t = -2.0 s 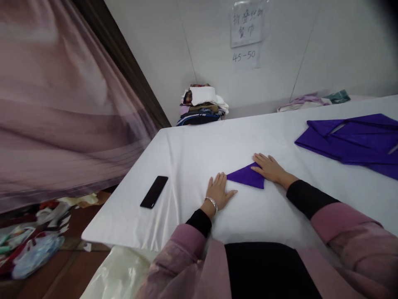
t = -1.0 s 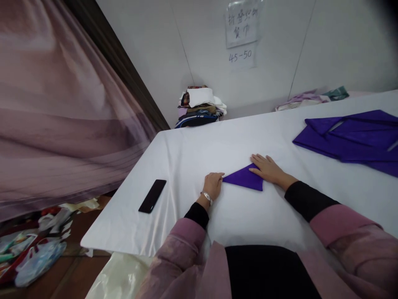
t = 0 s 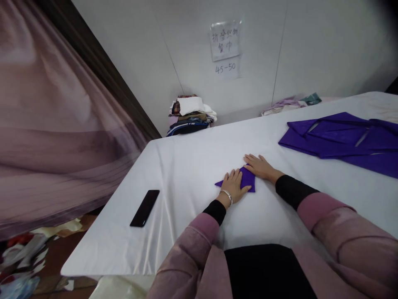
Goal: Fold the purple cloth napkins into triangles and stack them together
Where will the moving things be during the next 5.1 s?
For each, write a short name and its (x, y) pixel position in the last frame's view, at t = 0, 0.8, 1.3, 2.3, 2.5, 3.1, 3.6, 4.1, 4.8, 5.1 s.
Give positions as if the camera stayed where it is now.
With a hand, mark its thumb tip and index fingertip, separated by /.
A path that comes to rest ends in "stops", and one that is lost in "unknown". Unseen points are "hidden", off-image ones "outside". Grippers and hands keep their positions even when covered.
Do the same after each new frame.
purple napkin folded into a triangle: (244, 179) (244, 179) (244, 179) (241, 171) (237, 173) stops
left hand: (250, 186)/(243, 172) (251, 186)/(243, 172) (252, 187)/(243, 172) (233, 171)/(236, 167) (229, 169)/(230, 165) (237, 182)/(235, 170) (234, 179)/(232, 169) (245, 174)/(238, 164) (212, 176)/(210, 168) (236, 173)/(233, 162)
right hand: (245, 166)/(243, 159) (233, 169)/(231, 160) (249, 149)/(248, 144) (253, 175)/(247, 172) (249, 174)/(248, 175) (234, 184)/(230, 171) (237, 183)/(236, 166) (245, 186)/(243, 167) stops

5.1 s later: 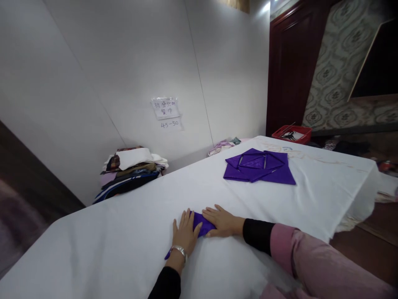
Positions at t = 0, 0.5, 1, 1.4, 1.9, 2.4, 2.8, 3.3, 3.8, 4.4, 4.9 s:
purple napkin folded into a triangle: (197, 225) (197, 225) (197, 225) (197, 225) (197, 225) (197, 225) (197, 225) (197, 225) (194, 227) (195, 248) (184, 221)
left hand: (196, 225)/(191, 213) (172, 235)/(168, 226) (186, 229)/(182, 219) (186, 224)/(182, 215) (181, 234)/(178, 223) (190, 227)/(187, 215) (195, 229)/(191, 217) (195, 230)/(192, 217) (188, 227)/(184, 216) (190, 246)/(192, 231) (178, 230)/(177, 216)

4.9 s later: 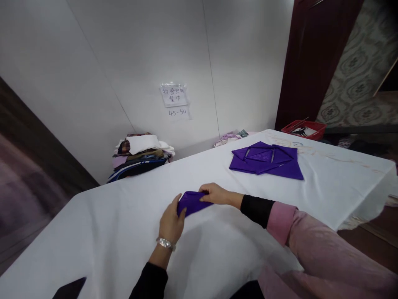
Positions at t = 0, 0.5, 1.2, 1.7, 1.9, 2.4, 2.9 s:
purple napkin folded into a triangle: (192, 203) (202, 230) (203, 231) (203, 231) (205, 231) (210, 238) (209, 238)
left hand: (184, 210)/(184, 199) (193, 245)/(200, 231) (207, 237)/(203, 219) (200, 217)/(201, 214) (201, 216)/(200, 220) (209, 223)/(206, 226) (205, 226)/(206, 228)
right hand: (202, 202)/(201, 200) (215, 220)/(210, 224) (208, 228)/(202, 210) (212, 213)/(209, 199) (218, 210)/(215, 199) (216, 214)/(214, 213) (218, 213)/(215, 208)

